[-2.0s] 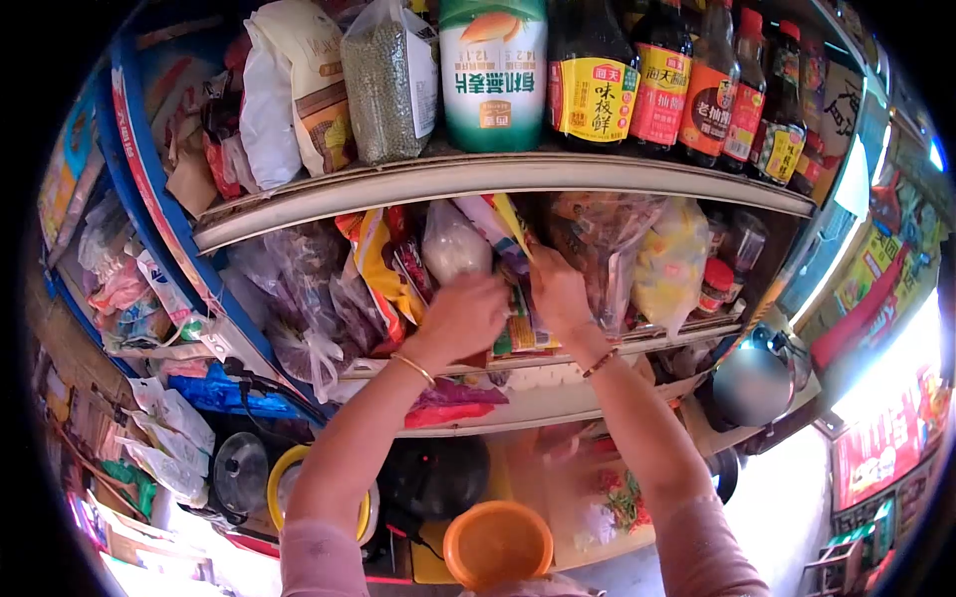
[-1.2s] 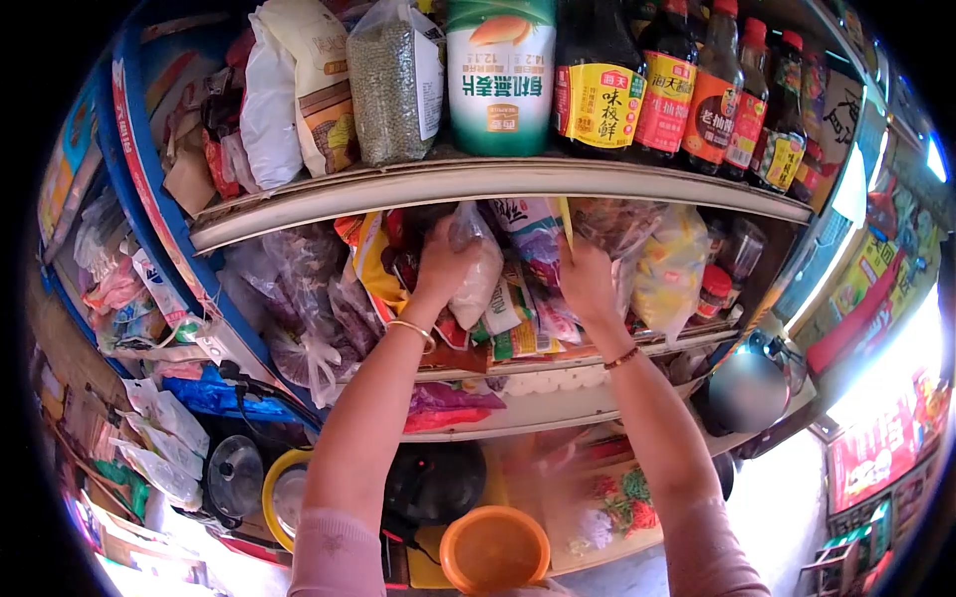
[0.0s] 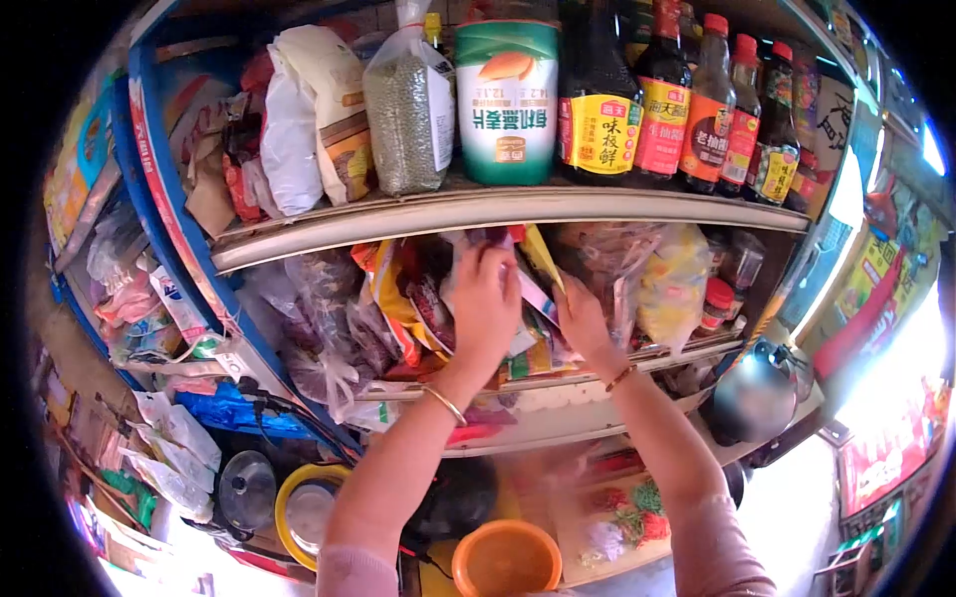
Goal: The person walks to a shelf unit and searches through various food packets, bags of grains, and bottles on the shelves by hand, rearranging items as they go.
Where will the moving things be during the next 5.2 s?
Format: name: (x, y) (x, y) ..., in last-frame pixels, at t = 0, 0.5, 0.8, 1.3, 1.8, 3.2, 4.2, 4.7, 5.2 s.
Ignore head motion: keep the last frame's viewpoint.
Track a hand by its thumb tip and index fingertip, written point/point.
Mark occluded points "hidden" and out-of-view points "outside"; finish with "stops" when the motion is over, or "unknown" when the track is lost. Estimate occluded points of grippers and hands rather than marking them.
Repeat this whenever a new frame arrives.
clear knotted bag of white grain: (456, 278) (476, 291) (476, 291) (476, 291) (476, 291) (476, 291) (473, 291) (484, 305) (482, 305)
purple and white packet: (532, 287) (502, 272) (510, 279) (510, 279) (510, 279) (510, 279) (510, 279) (502, 261) (496, 263)
yellow packet with red edges: (542, 257) (527, 260) (542, 273) (542, 273) (542, 273) (542, 273) (542, 273) (521, 247) (513, 246)
orange and yellow packet: (391, 298) (391, 298) (391, 298) (391, 298) (391, 298) (399, 298) (371, 270) (391, 303) (391, 303)
left hand: (509, 271)/(505, 262) (486, 333)/(480, 305) (466, 391)/(446, 346) (457, 402)/(441, 359) (392, 366)/(367, 331) (359, 261)/(352, 267) (446, 301)/(432, 254) (462, 245)/(457, 236) (462, 249)/(452, 242)
right hand: (557, 293)/(556, 267) (540, 322)/(553, 280) (533, 369)/(530, 333) (445, 383)/(443, 349) (410, 399)/(402, 364) (400, 275)/(407, 260) (481, 341)/(489, 325) (519, 290)/(540, 258) (521, 300)/(544, 266)

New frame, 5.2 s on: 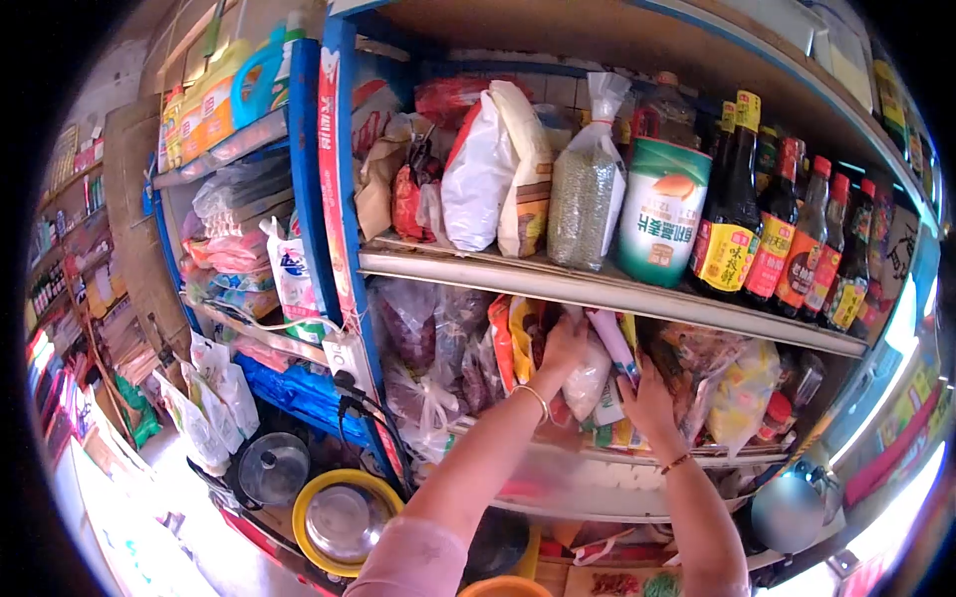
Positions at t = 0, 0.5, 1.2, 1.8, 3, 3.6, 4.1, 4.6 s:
clear knotted bag of white grain: (586, 376) (584, 371) (570, 381) (587, 370) (518, 434) (573, 503) (626, 515) (607, 535)
white bag with red trim: (476, 179) (476, 179) (476, 179) (476, 179) (497, 144) (460, 157) (446, 140) (445, 173)
cream and brown flour bag: (524, 172) (524, 172) (524, 172) (524, 172) (524, 172) (516, 161) (502, 161) (495, 150)
left hand: (582, 323)/(573, 314) (517, 333)/(525, 300) (428, 209)/(427, 204) (428, 227)/(427, 225) (463, 211)/(468, 204) (505, 206)/(496, 202) (481, 183)/(463, 187) (531, 241)/(523, 239)
right hand: (623, 380)/(647, 354) (644, 422)/(659, 393) (554, 337)/(590, 314) (596, 339)/(597, 336) (667, 370)/(647, 345) (715, 443)/(694, 417) (747, 450)/(727, 422) (724, 484)/(703, 459)

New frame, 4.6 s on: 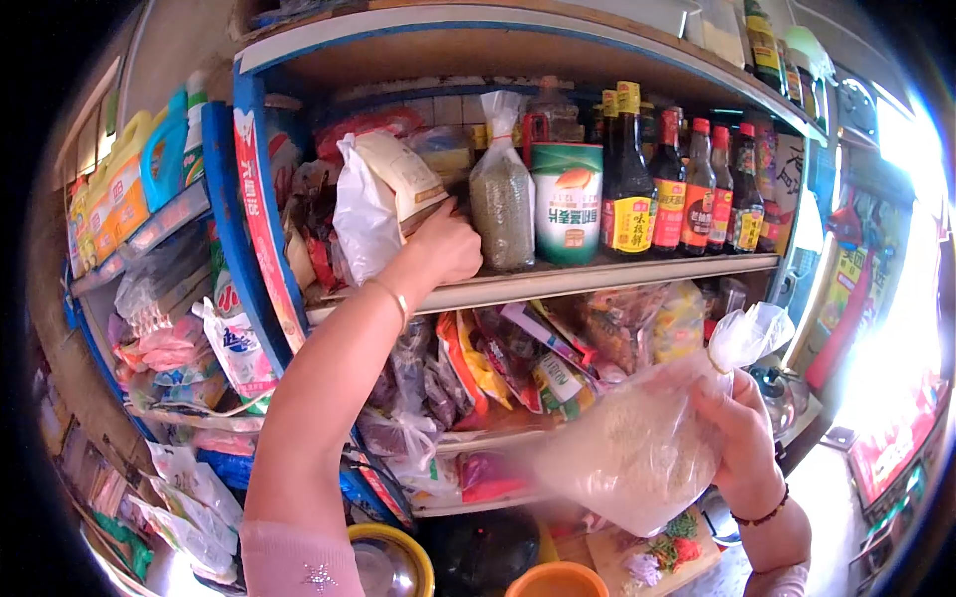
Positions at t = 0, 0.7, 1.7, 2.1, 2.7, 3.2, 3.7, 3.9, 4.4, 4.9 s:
clear knotted bag of white grain: (639, 445) (440, 179) (439, 223) (445, 232) (455, 213) (456, 182) (437, 181) (435, 179) (448, 187) (448, 190)
white bag with red trim: (363, 216) (363, 216) (338, 184) (346, 199) (345, 218) stops
cream and brown flour bag: (406, 182) (386, 178) (383, 178) (406, 183) (391, 171) (376, 192) stops
left hand: (461, 257)/(451, 257) (430, 242)/(437, 230) (388, 248)/(381, 229) (400, 219)/(396, 211) (439, 210)/(436, 172) (482, 235)/(484, 222) (477, 241)/(470, 238) (477, 239)/(472, 233) (488, 229)/(478, 227) (488, 231)/(483, 223)
right hand: (698, 384)/(675, 375) (453, 96)/(452, 101) (429, 158)/(436, 158) (439, 164)/(447, 167) (543, 205)/(564, 176) (589, 213)/(613, 179) (479, 158)/(505, 146) (490, 156)/(506, 154) (558, 130)/(584, 139) (620, 194)/(657, 162)

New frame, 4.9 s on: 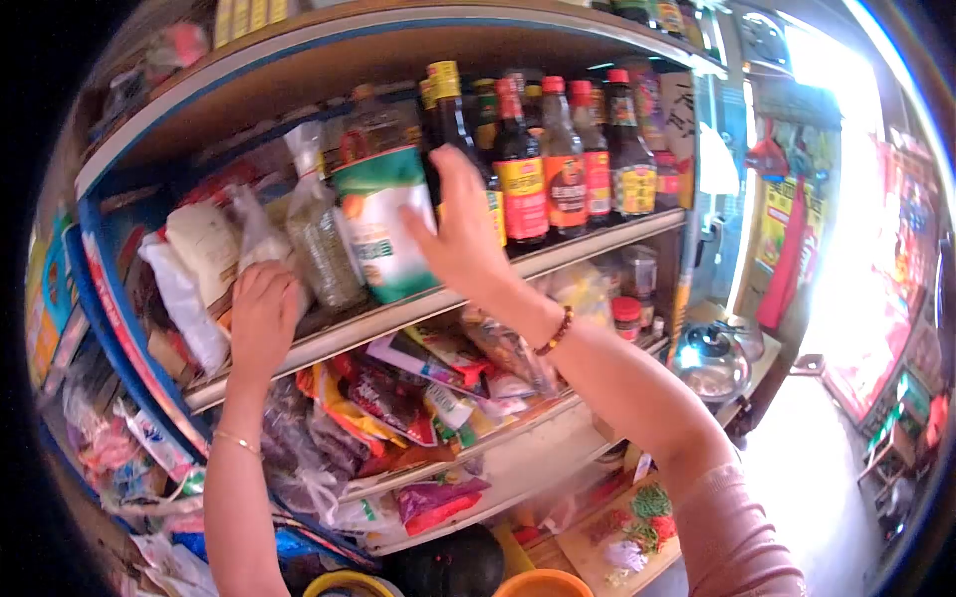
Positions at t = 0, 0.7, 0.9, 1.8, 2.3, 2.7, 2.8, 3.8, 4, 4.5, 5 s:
clear knotted bag of white grain: (264, 248) (273, 277) stops
purple and white packet: (421, 364) (421, 364) (421, 364) (421, 364) (402, 354) (430, 340) (430, 342) (376, 371) (367, 386) (371, 383) (377, 359)
green, white and yellow packet: (447, 406) (447, 406) (447, 406) (447, 406) (448, 408) (464, 394) (450, 389) (393, 551) (392, 547) (413, 553) (407, 566)
left hand: (290, 288)/(288, 279) (346, 298)/(329, 285) (384, 288)/(361, 284) (412, 282)/(399, 285) (445, 425)/(434, 402) (465, 407)/(442, 376) (452, 405)/(433, 378) (354, 563)/(366, 549) (353, 561)/(365, 544) (371, 561)/(379, 544) (367, 576)/(377, 558)
right hand: (416, 202)/(457, 147) (619, 198)/(657, 174) (629, 198)/(659, 175) (529, 256)/(525, 224) (436, 383)/(441, 350) (459, 348)/(468, 348) (459, 348)/(468, 349) (419, 414)/(412, 388) (398, 432)/(409, 392) (390, 419)/(412, 395) (400, 382)/(406, 364)

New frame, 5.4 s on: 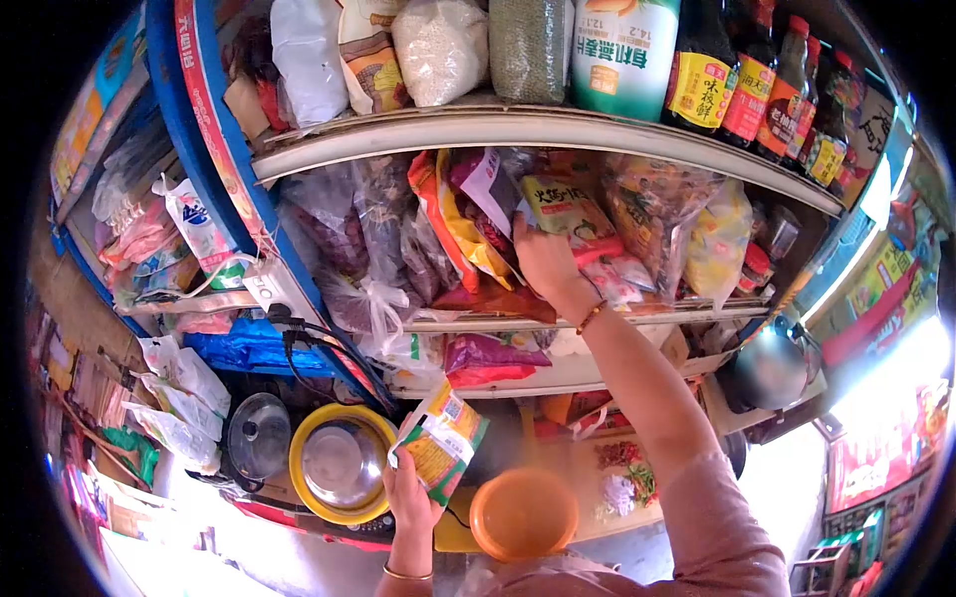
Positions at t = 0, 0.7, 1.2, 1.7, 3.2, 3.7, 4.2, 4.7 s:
purple and white packet: (490, 191) (470, 176) stops
yellow packet with red edges: (571, 213) (558, 197) (526, 200) (526, 211) stops
green, white and yellow packet: (441, 440) (456, 444) (451, 450) (458, 452) (615, 238) (598, 235) (602, 241) (605, 248)
clear packet with pink and white print: (618, 279) (618, 279) (618, 279) hidden (628, 284) (648, 265) (734, 294) (733, 308)
left hand: (395, 446)/(412, 426) (413, 447)/(427, 427) (408, 453)/(420, 432) (416, 451)/(431, 438) (618, 284)/(632, 260) (582, 230)/(593, 214) (612, 287)/(629, 245) (620, 305)/(618, 258)
right hand: (528, 243)/(524, 221) (564, 222)/(568, 220) (565, 234)/(574, 229) (585, 292)/(597, 259) (643, 300)/(646, 282) (667, 277)/(672, 275) (749, 314)/(754, 316) (748, 329)/(751, 331)

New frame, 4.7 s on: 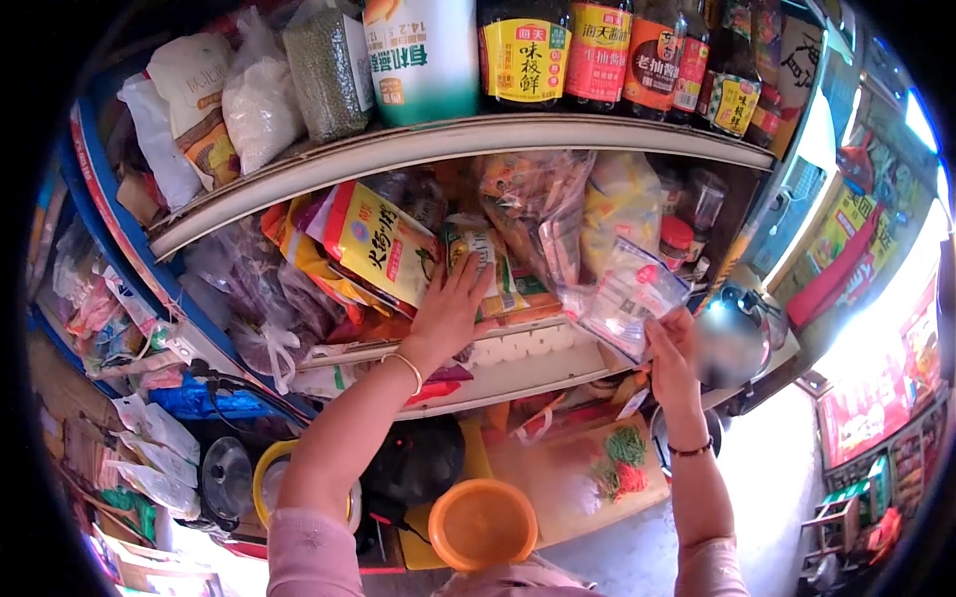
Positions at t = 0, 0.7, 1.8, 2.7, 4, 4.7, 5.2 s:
green, white and yellow packet: (475, 257) (465, 302) (465, 302) (478, 276) (471, 274) (501, 273) (520, 272)
clear packet with pink and white print: (627, 298) (465, 251) (476, 251) (450, 235) (450, 235) (450, 235) hidden
left hand: (500, 315)/(489, 265) (425, 218)/(426, 220) (475, 241)/(475, 227) (463, 325)/(461, 306) (405, 299)/(408, 264) (546, 258)/(535, 190) (561, 178)/(505, 139)
right hand: (648, 321)/(652, 322) (502, 258)/(507, 253) (485, 281)/(484, 252) (510, 296)/(518, 280) (463, 329)/(456, 297) (537, 417)/(543, 390) (653, 277)/(680, 251)

